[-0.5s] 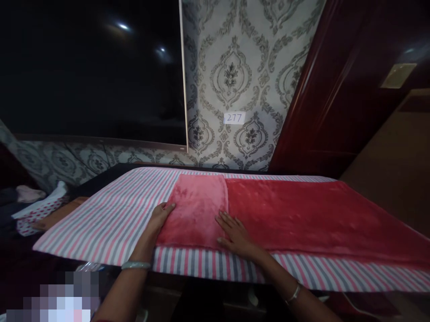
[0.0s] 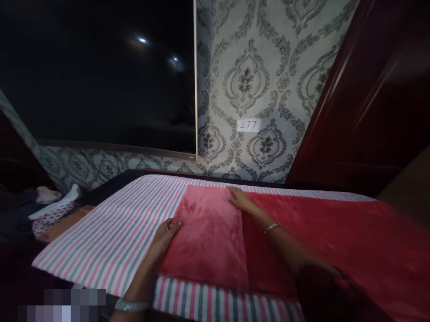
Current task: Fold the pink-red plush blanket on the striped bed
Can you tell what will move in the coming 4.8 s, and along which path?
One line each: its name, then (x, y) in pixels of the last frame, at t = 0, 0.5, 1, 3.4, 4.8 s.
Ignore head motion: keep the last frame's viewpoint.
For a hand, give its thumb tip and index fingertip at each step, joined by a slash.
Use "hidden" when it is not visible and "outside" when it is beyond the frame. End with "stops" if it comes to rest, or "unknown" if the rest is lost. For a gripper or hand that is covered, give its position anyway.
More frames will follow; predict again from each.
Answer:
pink-red plush blanket: (286, 240) (266, 236) (253, 229) (231, 222) (228, 222)
left hand: (184, 220)/(179, 221) (185, 229)/(182, 220) (175, 216)/(173, 204) unknown
right hand: (227, 198)/(226, 187) (225, 200)/(224, 192) (223, 181)/(225, 179) outside (306, 246)/(288, 224)

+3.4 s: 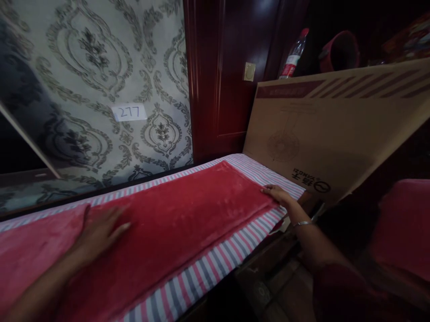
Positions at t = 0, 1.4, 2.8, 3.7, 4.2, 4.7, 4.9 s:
pink-red plush blanket: (144, 234) (100, 256) (83, 271) (94, 263) stops
right hand: (259, 189)/(260, 189) (193, 222)/(178, 211) (159, 273)/(141, 266) (219, 240)/(217, 215) (220, 230)/(215, 212) stops

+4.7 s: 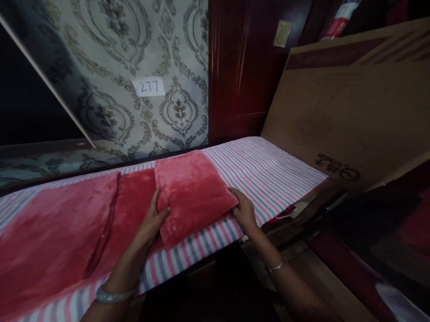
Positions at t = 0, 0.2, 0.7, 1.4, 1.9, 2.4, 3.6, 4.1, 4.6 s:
pink-red plush blanket: (128, 215) (129, 214) (128, 217) (130, 216) (125, 217) (123, 219) (135, 213) (133, 217) (139, 228)
left hand: (173, 205)/(159, 188) (169, 205)/(155, 189) (163, 175)/(152, 166) (156, 171)/(153, 161) (164, 194)/(152, 179) (163, 210)/(148, 194) (202, 167)/(194, 158) (184, 163)/(175, 157) (164, 172)/(159, 167)
right hand: (232, 204)/(227, 188) (232, 204)/(227, 188) (231, 206)/(227, 191) (231, 209)/(225, 192) (232, 209)/(226, 191) (231, 211)/(224, 192) (231, 218)/(221, 196) (231, 212)/(222, 196) (232, 212)/(224, 197)

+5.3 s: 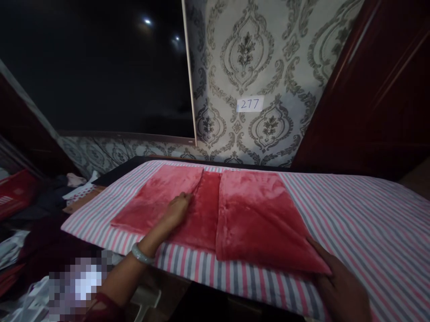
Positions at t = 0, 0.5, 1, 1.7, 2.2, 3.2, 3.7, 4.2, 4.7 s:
left hand: (187, 202)/(193, 198) (191, 210)/(201, 195) unknown
right hand: (317, 266)/(310, 239) (312, 262)/(306, 239) (314, 263)/(307, 238) (316, 266)/(310, 240) (316, 265)/(308, 238) (318, 267)/(305, 238) (276, 234)/(276, 210) (255, 213)/(254, 198) (251, 214)/(251, 197)

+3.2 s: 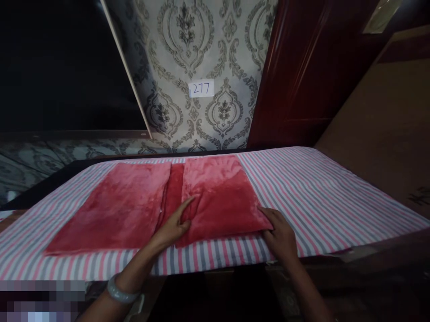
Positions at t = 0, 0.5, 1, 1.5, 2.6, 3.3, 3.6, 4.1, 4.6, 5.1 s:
pink-red plush blanket: (171, 202) (171, 202) (171, 204) (174, 205) (178, 209) (183, 210) (182, 211) (181, 206) (178, 207) (167, 205)
left hand: (190, 223)/(194, 197) (193, 215)/(190, 195) (193, 220)/(187, 195) (191, 229)/(189, 203) (124, 209)/(126, 196) (132, 180)/(129, 174) (132, 179)/(129, 174) (112, 185)/(110, 183) (103, 200)/(103, 202) (106, 172)/(119, 162)
right hand: (266, 227)/(256, 207) (234, 211)/(233, 190) (216, 198)/(215, 184) (214, 199)/(213, 184) (164, 173)/(165, 164) (166, 176)/(167, 165) (145, 208)/(151, 186) (147, 197)/(153, 181) (163, 180)/(168, 170) (143, 156)/(141, 158)

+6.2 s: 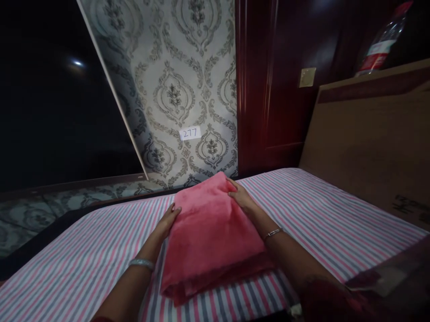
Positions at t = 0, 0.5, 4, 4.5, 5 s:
pink-red plush blanket: (212, 233) (218, 232) (191, 241) (192, 244) (197, 241)
left hand: (184, 204)/(177, 202) (185, 212)/(176, 211) (149, 245)/(147, 236) unknown
right hand: (228, 197)/(225, 181) (241, 203)/(244, 197) (243, 246)/(244, 223) (241, 216)/(238, 211) (233, 201)/(233, 206)

